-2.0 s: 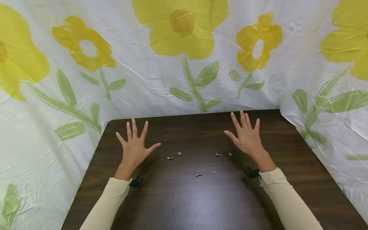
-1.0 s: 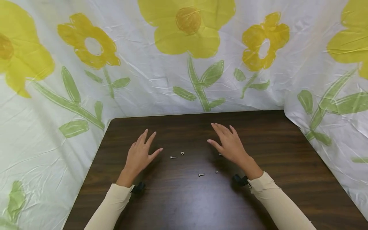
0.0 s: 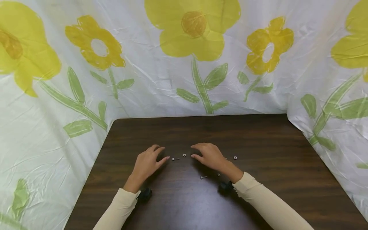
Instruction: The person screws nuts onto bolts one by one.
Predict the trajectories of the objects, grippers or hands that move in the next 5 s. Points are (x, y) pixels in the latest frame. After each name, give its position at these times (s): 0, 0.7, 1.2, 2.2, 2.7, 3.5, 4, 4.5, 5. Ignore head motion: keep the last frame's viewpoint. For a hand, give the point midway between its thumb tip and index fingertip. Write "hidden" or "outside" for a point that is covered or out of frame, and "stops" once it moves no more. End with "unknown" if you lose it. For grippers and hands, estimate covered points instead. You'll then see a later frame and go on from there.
small silver bolt: (176, 159) (176, 159) (176, 159) (176, 159) (175, 158) (174, 150) (175, 149) (179, 148) (184, 147)
small silver nut: (185, 155) (185, 155) (185, 155) (184, 156) (184, 155) (184, 155) (186, 154) (192, 151) (197, 148)
left hand: (164, 153) (169, 158) (170, 159) (171, 160) (170, 159) (169, 151) (170, 150) (174, 149) (179, 148)
right hand: (189, 152) (184, 156) (182, 156) (182, 156) (181, 156) (182, 157) (184, 155) (189, 152) (194, 150)

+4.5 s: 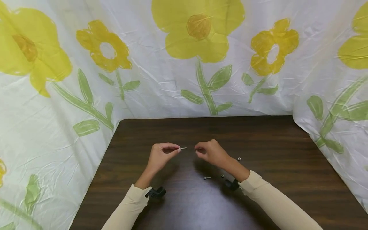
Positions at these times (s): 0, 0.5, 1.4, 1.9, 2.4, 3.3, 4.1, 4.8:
small silver bolt: (183, 148) (188, 148) (196, 150) (197, 151) (198, 151) (202, 150) (206, 146) (207, 141)
small silver nut: (196, 151) (201, 148) (201, 150) (201, 151) (202, 151) (206, 150) (210, 146) (211, 141)
left hand: (178, 149) (183, 148) (191, 151) (192, 152) (193, 153) (197, 151) (201, 146) (202, 142)
right hand: (193, 152) (198, 150) (197, 152) (195, 153) (197, 154) (203, 152) (208, 147) (209, 143)

